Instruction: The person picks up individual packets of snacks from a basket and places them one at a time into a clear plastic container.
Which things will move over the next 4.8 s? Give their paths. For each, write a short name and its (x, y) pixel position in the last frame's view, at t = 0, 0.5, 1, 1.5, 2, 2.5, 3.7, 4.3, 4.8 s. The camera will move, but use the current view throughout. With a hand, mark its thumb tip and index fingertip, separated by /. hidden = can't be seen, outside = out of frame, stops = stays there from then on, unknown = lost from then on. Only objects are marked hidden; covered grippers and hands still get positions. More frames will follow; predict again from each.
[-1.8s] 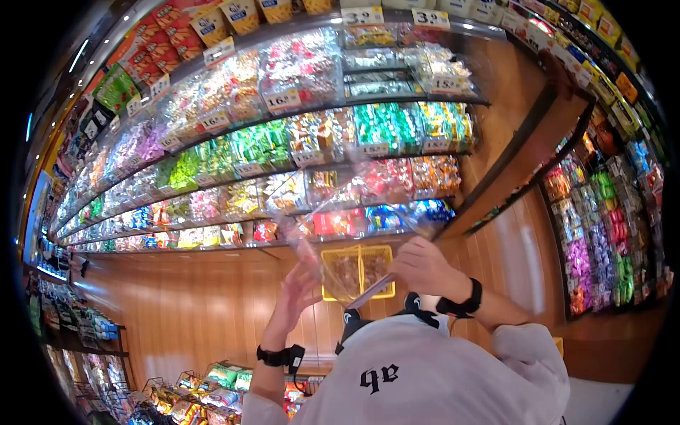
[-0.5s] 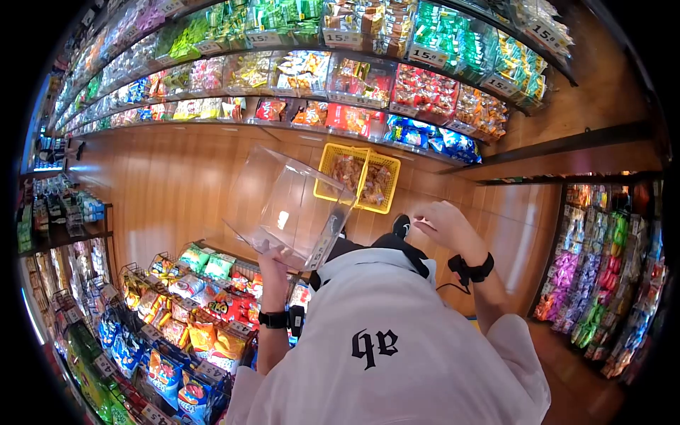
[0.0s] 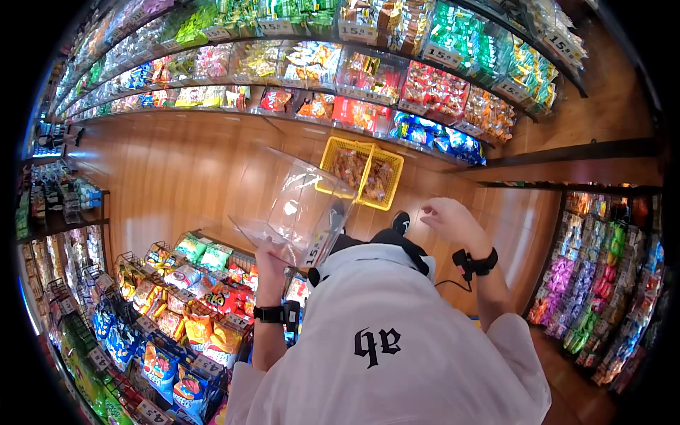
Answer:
clear plastic container: (294, 210) (274, 207) (358, 225) (393, 271) (446, 317) (448, 332) (355, 285) (350, 288) (336, 291)
left hand: (275, 244)/(276, 241) (266, 245)/(264, 246) (351, 271)/(330, 250) (413, 318)/(383, 310) (454, 345)/(431, 346) (471, 363)/(436, 354) (362, 335)/(347, 321) (354, 329)/(344, 320) (341, 331)/(333, 320)
right hand: (426, 219)/(427, 210) (421, 167)/(426, 161) (418, 172)/(407, 169) (428, 239)/(421, 230) (461, 295)/(462, 288) (475, 300)/(462, 294) (381, 233)/(375, 241) (355, 178)/(363, 181) (340, 176)/(343, 177)

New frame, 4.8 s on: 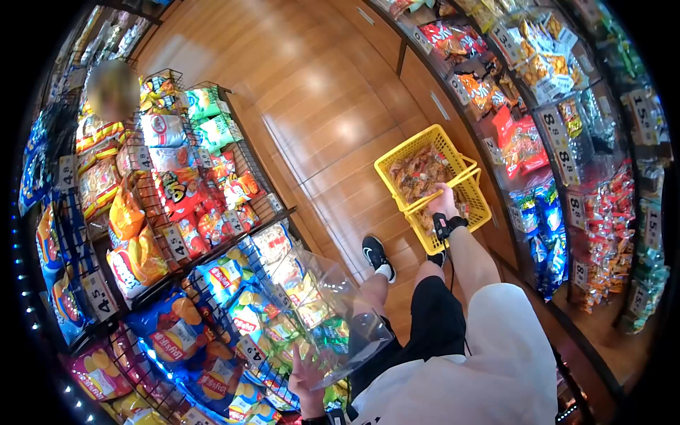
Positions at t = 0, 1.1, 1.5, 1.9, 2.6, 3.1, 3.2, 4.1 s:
clear plastic container: (327, 317) (116, 84) (122, 25) (127, 3) (104, 36) (91, 67) (87, 73) (73, 105)
yellow shopping basket: (431, 187) outside outside outside outside (137, 0) (130, 7) (97, 59)
left hand: (299, 375)/(296, 345) (83, 159)/(102, 136) (93, 66)/(109, 63) (106, 27)/(115, 28) (95, 45)/(98, 48) (85, 72)/(89, 76) (82, 76)/(86, 81) (70, 107)/(74, 111)
right hand: (436, 183)/(437, 186) outside unknown

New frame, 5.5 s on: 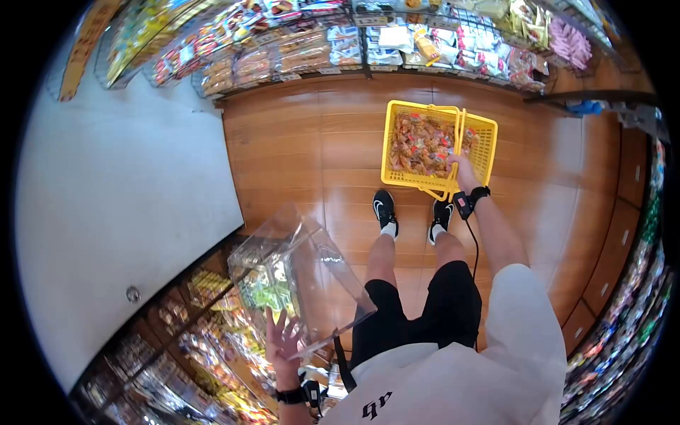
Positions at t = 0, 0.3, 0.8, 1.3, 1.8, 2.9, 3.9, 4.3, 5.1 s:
clear plastic container: (301, 282) (300, 235) (376, 126) (409, 106) (393, 105) (416, 122) (415, 123) (415, 123) (410, 123)
yellow shopping basket: (439, 149) (434, 149) (445, 128) stops
small orange snack packet: hidden hidden hidden hidden hidden (470, 134) (427, 127) (401, 144) (399, 142)
left hand: (276, 339)/(270, 308) (275, 283)/(271, 255) (334, 157)/(336, 141) (375, 129)/(375, 108) (358, 134)/(360, 111) (391, 129)/(390, 125) (394, 122)/(387, 110) (391, 122)/(385, 110) (382, 125)/(379, 112)
right hand: (452, 155)/(451, 156) (439, 149)/(437, 146) (454, 130)/(454, 129) (504, 135)/(518, 133) (436, 166)/(430, 155) (466, 134)/(472, 140) (430, 123)/(428, 118) (401, 141)/(404, 132) (468, 111)/(469, 111)

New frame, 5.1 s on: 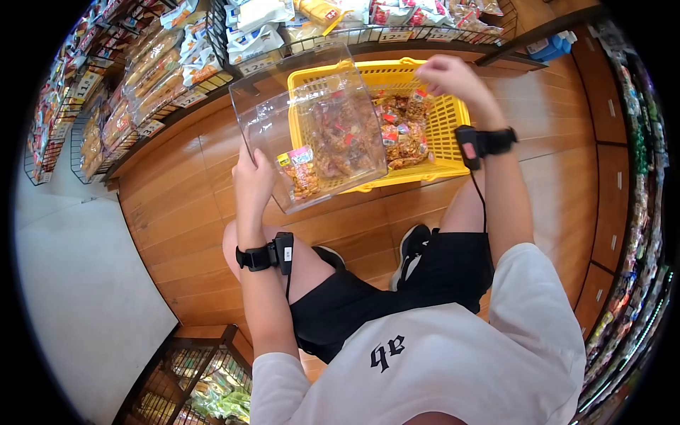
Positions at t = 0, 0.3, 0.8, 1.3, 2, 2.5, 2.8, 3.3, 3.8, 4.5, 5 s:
clear plastic container: (310, 130) (309, 129) (304, 128) (299, 131) (298, 132) (298, 134) (299, 132) (299, 136) (296, 133) stops
small orange snack packet: (301, 172) (300, 173) (296, 175) (293, 172) (291, 202) (303, 195) (303, 195) (300, 184) (296, 201) (295, 202) (305, 194)
small orange snack packet: hidden hidden hidden hidden hidden hidden (393, 130) (405, 111) (285, 184) (292, 179) (295, 164)
left hand: (257, 151)/(248, 130) (257, 152)/(247, 133) (255, 153)/(245, 132) (251, 155)/(242, 135) (248, 157)/(244, 141) (250, 156)/(249, 143) (249, 158)/(246, 144) (250, 157)/(245, 142) (248, 159)/(240, 139) stops
right hand: (416, 73)/(418, 75) (396, 150)/(403, 140) (311, 189)/(325, 193) (296, 184)/(311, 161) (302, 210)/(300, 202) (325, 125)/(331, 122) (390, 135)/(400, 130) (404, 106)/(406, 100) (293, 196)/(285, 178) (312, 183)/(290, 163) (316, 169)/(304, 153)

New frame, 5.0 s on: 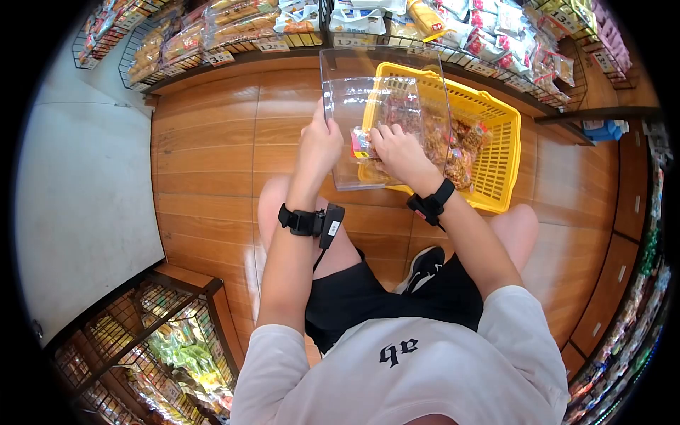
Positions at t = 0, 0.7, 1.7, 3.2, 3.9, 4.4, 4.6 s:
small orange snack packet: (370, 175) (355, 177) hidden hidden hidden hidden hidden
small orange snack packet: (364, 145) (353, 160) hidden hidden hidden hidden hidden
small orange snack packet: hidden hidden hidden (470, 138) (384, 165) (386, 169) (393, 169)
left hand: (329, 120)/(324, 98) (327, 112)/(306, 100) (364, 178)/(370, 159) (356, 176)/(362, 157) (357, 174)/(359, 160) stops
right hand: (381, 158)/(377, 138) (378, 184)/(365, 159) (481, 123)/(492, 123) (483, 139)/(479, 133) (397, 167)/(400, 168) (397, 196)/(404, 181) (398, 181)/(402, 157)

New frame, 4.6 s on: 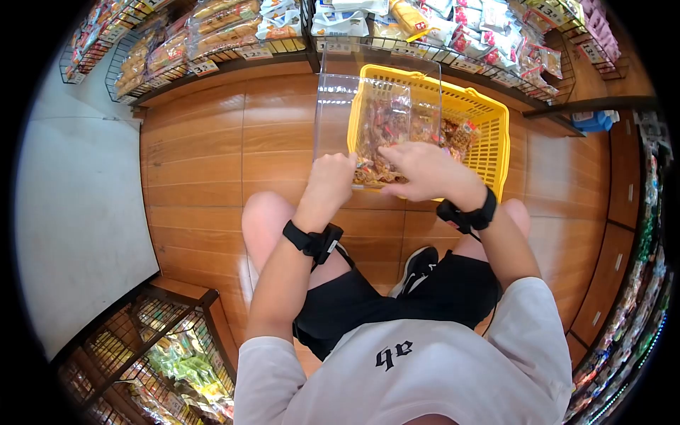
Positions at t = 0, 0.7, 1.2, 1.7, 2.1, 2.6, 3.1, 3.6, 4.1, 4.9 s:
clear plastic container: (379, 119) (362, 114) (341, 113) (355, 106) (354, 108) (356, 111) (364, 114) stops
small orange snack packet: hidden hidden hidden hidden hidden (356, 172) (352, 176) (340, 161) (343, 161) (349, 160)
small orange snack packet: hidden hidden hidden (330, 157) (330, 158) (345, 136) (340, 135) (334, 133) (339, 131) (344, 131)
small orange snack packet: (380, 173) (386, 168) (386, 167) (388, 165) (389, 164) (385, 149) (377, 152) (381, 149) (385, 145) (388, 153)
left hand: (340, 177)/(346, 166) (345, 186)/(362, 142) (354, 183)/(380, 160) (354, 172)/(385, 155) (361, 177)/(386, 154) (336, 114)/(307, 101) (312, 122)/(312, 126) (307, 124)/(309, 130) (307, 123)/(312, 130) (314, 125)/(316, 132)
right hand: (386, 185)/(389, 161) (412, 150)/(411, 139) (407, 139)/(403, 135) (414, 138)/(410, 128) (414, 137)/(406, 125) (418, 140)/(413, 132) (395, 140)/(407, 125) (354, 151)/(357, 147) (469, 101)/(471, 115) (396, 137)/(390, 122)

